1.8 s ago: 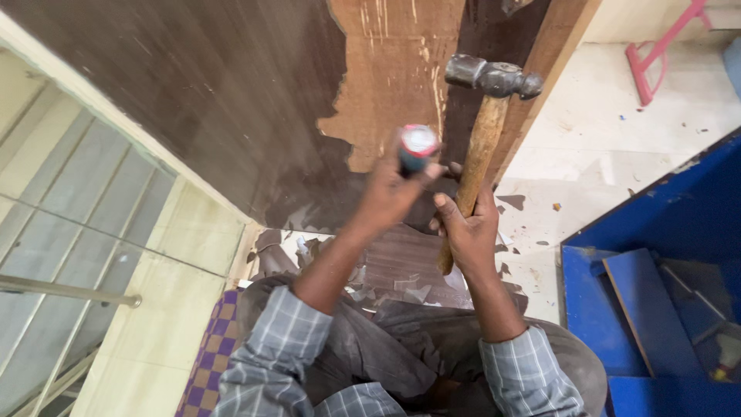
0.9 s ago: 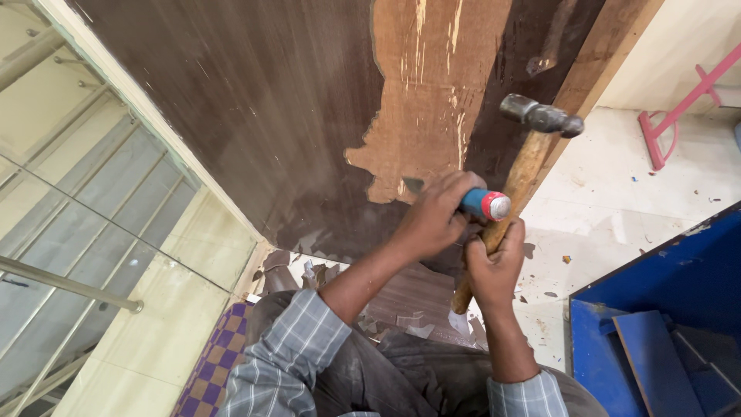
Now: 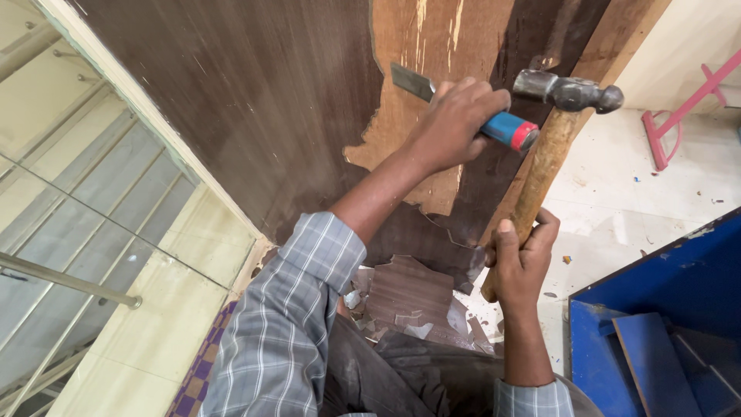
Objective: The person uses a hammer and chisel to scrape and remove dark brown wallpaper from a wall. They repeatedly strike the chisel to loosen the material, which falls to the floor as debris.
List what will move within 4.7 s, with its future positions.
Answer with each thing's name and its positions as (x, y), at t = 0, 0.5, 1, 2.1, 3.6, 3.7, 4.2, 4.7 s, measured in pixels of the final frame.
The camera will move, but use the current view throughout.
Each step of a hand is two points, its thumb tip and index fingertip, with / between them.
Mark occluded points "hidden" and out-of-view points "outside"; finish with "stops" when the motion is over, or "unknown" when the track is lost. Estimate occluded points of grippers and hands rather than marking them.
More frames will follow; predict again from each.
ball-peen hammer with wooden handle: (548, 162) (553, 154) (599, 158) (594, 172) (555, 169) (567, 167) (573, 177) (547, 176)
chisel with blue and red handle: (469, 112) (471, 92) (471, 88) (469, 83) (466, 83) (467, 83) (470, 82) (463, 88)
left hand: (484, 136)/(501, 107) (489, 118)/(507, 82) (493, 104)/(508, 75) (494, 94)/(502, 71) (496, 96)/(499, 72) (495, 97)/(499, 74) (497, 96)/(502, 72) (489, 108)/(496, 84)
right hand: (505, 222)/(522, 211) (510, 220)/(526, 201) (529, 218)/(537, 207) (530, 218)/(531, 221) (515, 217)/(515, 216) (520, 218)/(519, 215) (513, 218)/(514, 218) (509, 220)/(510, 220)

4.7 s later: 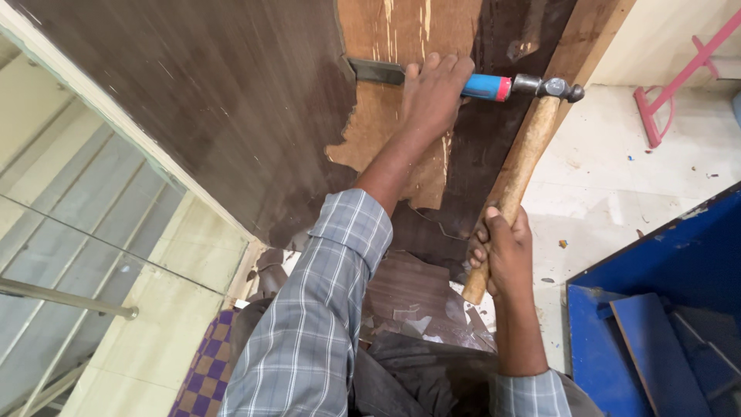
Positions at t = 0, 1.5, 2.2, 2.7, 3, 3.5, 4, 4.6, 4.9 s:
ball-peen hammer with wooden handle: (524, 162) (556, 153) (549, 154) (556, 161) (522, 157) (568, 163) (549, 161) (542, 176) (550, 177)
chisel with blue and red handle: (435, 80) (433, 96) (436, 91) (436, 90) (407, 100) (435, 111) (430, 105) (425, 103) (425, 101)
left hand: (464, 98)/(468, 73) (451, 107)/(468, 85) (460, 98)/(470, 76) (458, 98)/(470, 77) (434, 106)/(442, 82) (447, 127)/(467, 103) (446, 122)/(464, 96) (442, 119)/(458, 95) (444, 115)/(458, 92)
right hand: (490, 209)/(492, 209) (504, 206)/(508, 203) (498, 208)/(500, 204) (493, 212)/(499, 209) (479, 213)/(484, 208) (507, 213)/(513, 210) (491, 213)/(496, 205) (473, 222)/(482, 219) (485, 223)/(494, 218)

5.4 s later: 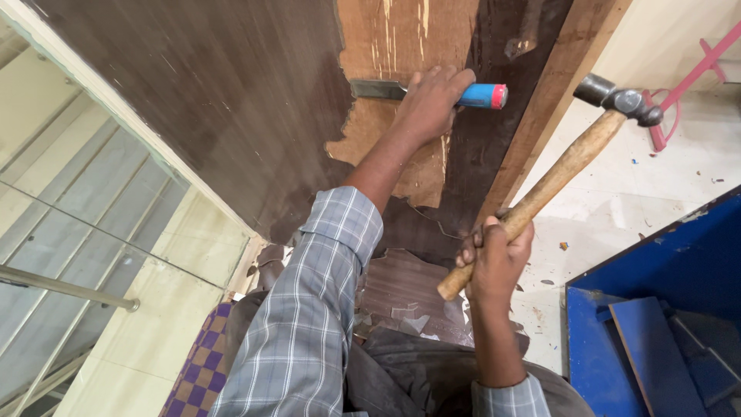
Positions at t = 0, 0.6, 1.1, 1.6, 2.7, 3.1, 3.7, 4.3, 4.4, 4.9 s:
ball-peen hammer with wooden handle: (563, 173) (514, 171) (518, 168) (524, 165) (559, 189) (492, 195) (531, 198) (538, 204) (535, 204) (528, 201)
chisel with blue and red handle: (433, 93) (427, 92) (427, 93) (427, 102) (427, 120) (423, 120) (424, 126) (428, 135) (426, 130) (418, 116)
left hand: (453, 107)/(468, 81) (449, 103)/(464, 79) (452, 103)/(463, 79) (446, 113)/(460, 91) (441, 130)/(460, 115) (437, 131)/(457, 115) (441, 146)/(457, 122) (448, 142)/(466, 132) (445, 139)/(463, 130) (435, 124)/(452, 115)
right hand: (491, 220)/(500, 215) (475, 219)/(482, 212) (482, 215)/(486, 210) (485, 214)/(488, 210) (496, 226)/(504, 227) (446, 234)/(451, 229) (472, 236)/(480, 231) (483, 236)/(491, 234) (481, 236)/(489, 233) (474, 236)/(483, 231)

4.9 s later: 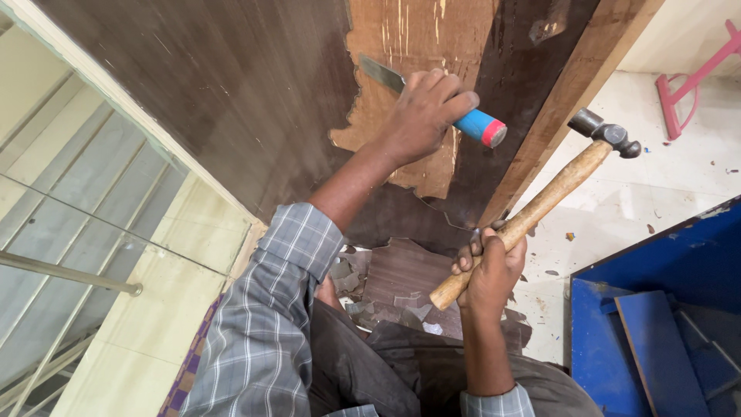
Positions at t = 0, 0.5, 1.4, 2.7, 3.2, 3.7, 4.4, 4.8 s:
ball-peen hammer with wooden handle: (549, 198) (549, 200) (526, 215) (560, 230) (542, 236) (518, 239) (551, 236) (546, 236)
chisel with blue and red handle: (434, 102) (428, 106) (427, 99) (426, 114) (427, 112) (426, 107) (421, 124) (426, 117)
left hand: (452, 111)/(471, 102) (447, 116)/(463, 109) (445, 109)/(461, 100) (441, 129)/(458, 124) (443, 124)/(458, 121) (442, 116)/(459, 111) (436, 137)/(454, 133) (439, 128)/(456, 124)
right hand: (489, 232)/(498, 228) (489, 233)/(498, 229) (438, 259)/(450, 250) (479, 264)/(492, 257) (456, 265)/(467, 256) (435, 271)/(447, 259) (464, 269)/(478, 262) (459, 269)/(473, 258)

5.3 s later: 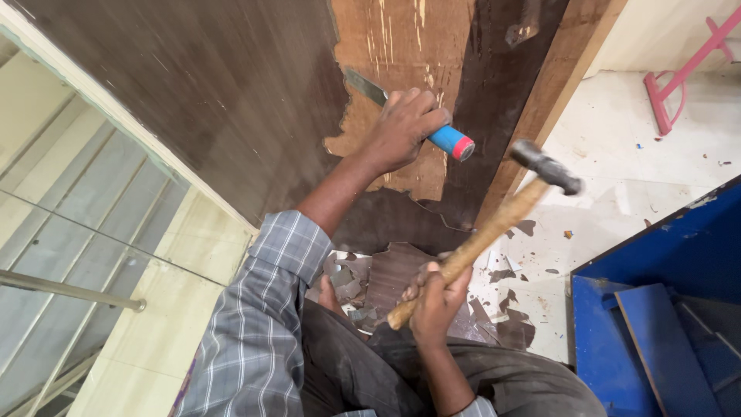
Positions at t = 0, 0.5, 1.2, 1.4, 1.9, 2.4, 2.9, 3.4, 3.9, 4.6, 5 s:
ball-peen hammer with wooden handle: (493, 229) (508, 231) (465, 206) (506, 209) (524, 213) (526, 213) (473, 219) (481, 209) (502, 212) (538, 217) (480, 204)
chisel with blue and red handle: (413, 115) (414, 114) (387, 102) (371, 119) (405, 110) (405, 108) (404, 105) (403, 102) (405, 103) (403, 122) (363, 192)
left hand: (428, 126)/(444, 123) (432, 126)/(444, 123) (404, 108)/(420, 93) (387, 130)/(404, 118) (424, 120)/(439, 115) (425, 120)/(437, 109) (424, 116)/(436, 109) (419, 111)/(436, 105) (420, 114)/(436, 107) (415, 137)/(435, 128) (366, 205)/(382, 191)
right hand: (432, 268)/(443, 256) (438, 267)/(451, 256) (431, 260)/(436, 250) (449, 259)/(458, 248) (456, 261)/(467, 251) (456, 261)/(468, 253) (423, 268)/(430, 257) (435, 266)/(442, 252) (442, 263)/(451, 252) (469, 259)/(479, 252) (434, 251)/(442, 250)

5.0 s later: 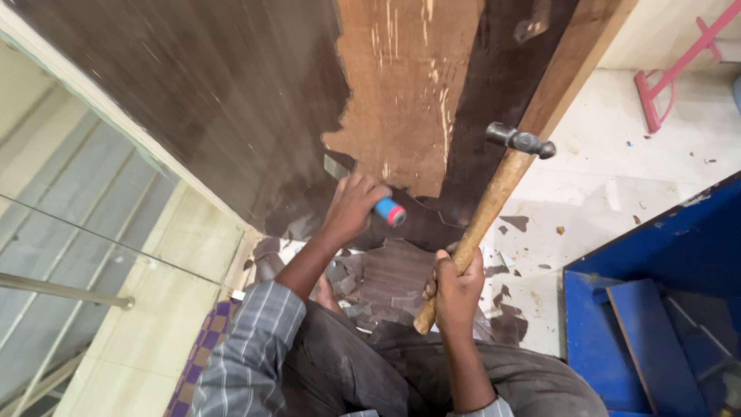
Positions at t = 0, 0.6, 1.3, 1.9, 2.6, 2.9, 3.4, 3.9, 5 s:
ball-peen hammer with wooden handle: (489, 208) (430, 220) (502, 232) (469, 239) (419, 260) (423, 256) (412, 244) (387, 212) (385, 189)
chisel with blue and red handle: (367, 193) (374, 224) (369, 234) (339, 183) (373, 169) (371, 164) (377, 173) (368, 171) (370, 167)
left hand: (370, 207)/(387, 193) (381, 228)/(392, 215) (370, 240)/(377, 224) (356, 189)/(351, 173) (378, 173)/(376, 149) (378, 171)/(372, 145) (383, 182)/(381, 155) (377, 179)/(375, 161) (376, 176)/(373, 156)
right hand: (442, 255)/(450, 253) (402, 264)/(409, 262) (451, 275)/(461, 276) (430, 280)/(438, 283) (400, 302)/(410, 298) (402, 303)/(411, 301) (393, 292)/(406, 288) (375, 258)/(395, 253) (371, 241)/(393, 236)

